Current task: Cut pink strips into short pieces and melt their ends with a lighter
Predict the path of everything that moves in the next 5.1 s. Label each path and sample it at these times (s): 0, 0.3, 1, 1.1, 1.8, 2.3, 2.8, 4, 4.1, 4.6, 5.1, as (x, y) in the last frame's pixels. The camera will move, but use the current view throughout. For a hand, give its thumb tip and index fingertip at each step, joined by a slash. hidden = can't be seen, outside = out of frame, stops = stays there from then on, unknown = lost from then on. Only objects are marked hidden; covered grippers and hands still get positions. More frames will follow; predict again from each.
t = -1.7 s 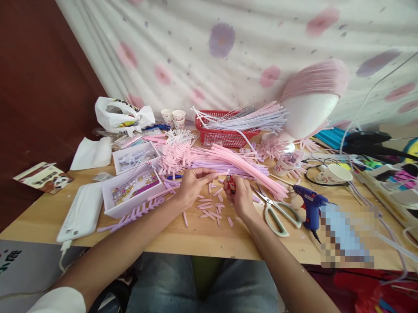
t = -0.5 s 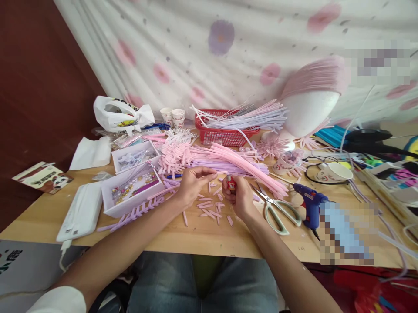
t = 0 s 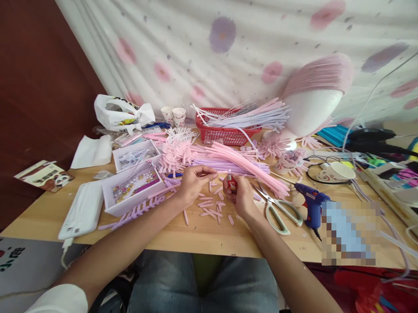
red lighter: (232, 184) (233, 183) (247, 176) (246, 176) (245, 176) (240, 177) (220, 192) (220, 195) (221, 194) (226, 188) (218, 194)
short pink strip piece: (221, 173) (222, 172) (223, 172) (222, 171) (222, 172) (219, 173) (205, 193) hidden hidden hidden hidden
left hand: (220, 175)/(216, 173) (221, 175)/(218, 173) (220, 172)/(217, 172) (219, 171)/(217, 172) (219, 172)/(218, 173) (217, 170)/(216, 174) (201, 191)/(205, 193) (200, 196)/(201, 197) (200, 196)/(201, 197) (196, 189)/(199, 190) (199, 192)/(203, 196)
right hand: (230, 175)/(228, 189) (232, 173)/(229, 188) (232, 169)/(231, 176) (231, 170)/(230, 176) (233, 168)/(234, 178) (223, 173)/(222, 177) (214, 192)/(213, 198) (215, 199)/(218, 204) (215, 198)/(217, 203) (217, 189)/(224, 196) (214, 196)/(217, 202)

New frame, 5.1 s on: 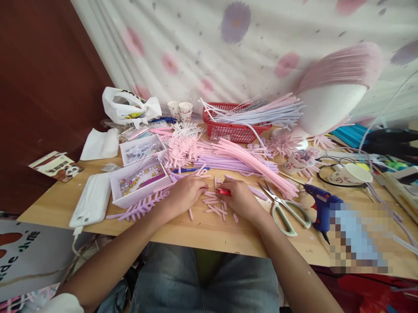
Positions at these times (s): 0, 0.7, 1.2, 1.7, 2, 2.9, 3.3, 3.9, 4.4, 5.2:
red lighter: (224, 192) (239, 180) (269, 196) (251, 208) (244, 207) stops
long pink strip: hidden hidden (189, 184) (189, 185) (195, 162) (212, 182) (205, 184) (203, 182) (195, 176) (216, 174)
short pink strip piece: hidden hidden hidden hidden hidden (225, 158) (223, 159) (222, 160) (221, 185) hidden
left hand: (205, 189)/(208, 193) (191, 173)/(197, 173) (190, 178)/(191, 180) (195, 169)/(196, 174) (205, 154)/(205, 154) (221, 172)/(220, 172) (220, 169)/(220, 169) (220, 169)/(217, 174) (212, 160)/(210, 165) (222, 174)/(219, 181)
right hand: (219, 193)/(223, 200) (231, 180)/(238, 187) (261, 192)/(260, 193) (244, 206)/(245, 198) (241, 195)/(238, 191) (222, 160)/(221, 158) (221, 161)/(220, 161) (220, 161)/(219, 163) (224, 180)/(224, 185) unknown

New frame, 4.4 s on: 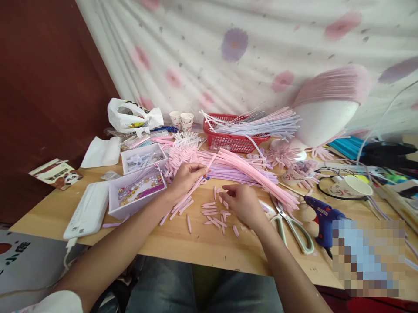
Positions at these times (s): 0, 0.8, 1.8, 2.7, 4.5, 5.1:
red lighter: (245, 221) (245, 221) hidden hidden (249, 213) (234, 183)
pale-handled scissors: (285, 219) hidden (231, 216) (230, 218) (280, 220) (280, 220)
long pink strip: (195, 186) (216, 185) (220, 194) (221, 198) hidden hidden
left hand: (213, 170)/(210, 175) (222, 184)/(219, 191) (231, 197)/(225, 203) (225, 201)/(223, 208) unknown

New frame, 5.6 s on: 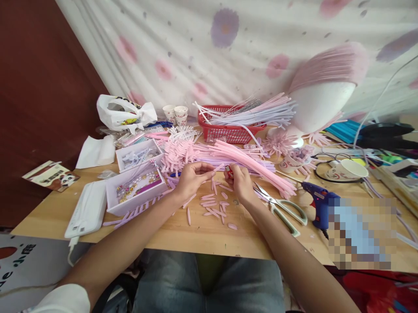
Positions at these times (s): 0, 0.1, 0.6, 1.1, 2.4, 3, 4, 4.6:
red lighter: (231, 175) (231, 175) (231, 175) (239, 166) (233, 177) (230, 179) (238, 171) (234, 172)
left hand: (221, 175)/(215, 170) (221, 175)/(215, 171) (221, 175)/(215, 171) (222, 174)/(218, 172) (219, 169)/(214, 170) (214, 163)/(210, 169) (214, 165)/(211, 169) (224, 177)/(223, 177)
right hand: (230, 165)/(232, 179) (229, 166)/(232, 179) (230, 166)/(233, 179) (225, 165)/(226, 167) (231, 164)/(236, 178) (228, 171)/(230, 182) (223, 167)/(226, 173) (218, 171)/(219, 175)

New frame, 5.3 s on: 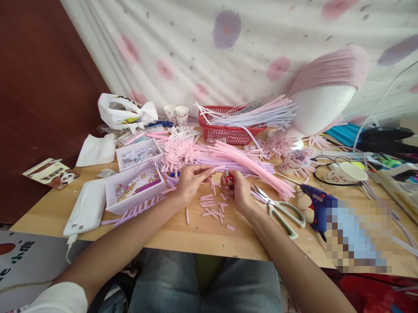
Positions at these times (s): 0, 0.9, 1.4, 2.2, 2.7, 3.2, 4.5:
red lighter: (229, 179) (240, 170) (240, 173) (243, 171) (240, 174) (242, 180) (244, 169)
left hand: (218, 170)/(215, 168) (219, 172)/(214, 171) (218, 172)/(215, 170) (219, 172)/(215, 170) (203, 161)/(204, 166) (188, 181)/(189, 186) (218, 181)/(216, 186)
right hand: (227, 171)/(227, 183) (230, 165)/(228, 175) (226, 166)/(226, 172) (228, 166)/(229, 174) (224, 174)/(232, 184) (226, 180)/(228, 190) (225, 168)/(229, 174)

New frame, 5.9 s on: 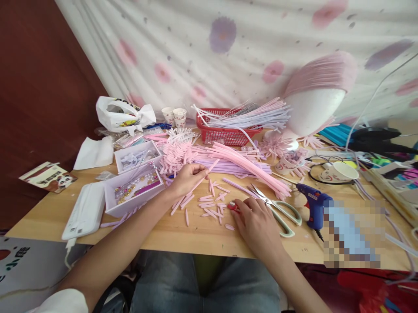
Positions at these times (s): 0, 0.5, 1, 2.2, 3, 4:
red lighter: (234, 207) (239, 212) (239, 212) (239, 212) (239, 212) (248, 195)
pale-handled scissors: (273, 207) (269, 206) hidden (223, 194) (261, 191) (278, 200)
long pink strip: (199, 181) (200, 176) (204, 174) (211, 181) hidden hidden
left hand: (213, 172)/(209, 178) (211, 171)/(209, 176) (214, 172)/(212, 173) (218, 182)/(217, 184) (196, 174)/(201, 173) (212, 174)/(211, 176)
right hand: (236, 209)/(236, 205) (274, 211)/(270, 198) unknown

